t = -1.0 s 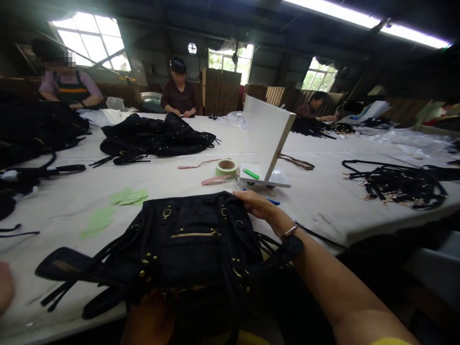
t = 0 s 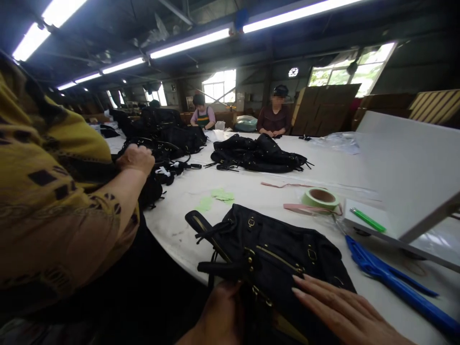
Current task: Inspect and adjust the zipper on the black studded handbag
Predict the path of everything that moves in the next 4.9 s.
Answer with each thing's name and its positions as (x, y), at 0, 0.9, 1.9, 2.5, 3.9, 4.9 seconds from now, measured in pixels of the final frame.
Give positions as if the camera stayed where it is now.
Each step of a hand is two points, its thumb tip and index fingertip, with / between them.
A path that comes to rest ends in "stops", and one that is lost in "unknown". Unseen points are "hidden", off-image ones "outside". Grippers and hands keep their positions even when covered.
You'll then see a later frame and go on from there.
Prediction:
black studded handbag: (277, 264) (274, 257) (285, 234) (298, 237) (300, 241) hidden
blue air blow gun: (392, 278) (392, 278) (392, 278) (392, 278) (392, 278) (403, 280)
left hand: (249, 269)/(264, 282) (247, 338)/(245, 328) (261, 249)/(268, 228) (281, 240)/(283, 243) (284, 248)/(281, 248) unknown
right hand: (327, 327)/(299, 294) (314, 262)/(305, 277) (325, 205)/(320, 222) (340, 227)/(346, 220) outside outside

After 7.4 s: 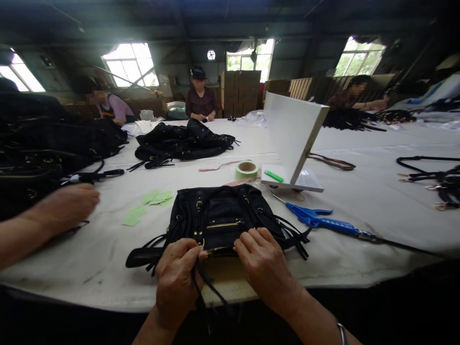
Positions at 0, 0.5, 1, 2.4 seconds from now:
left hand: (201, 250)/(204, 250) (162, 243)/(162, 241) (225, 258)/(235, 248) (220, 283)/(232, 272)
right hand: (237, 242)/(237, 251) (246, 222)/(246, 232) (247, 203)/(245, 212) (250, 206)/(246, 212)

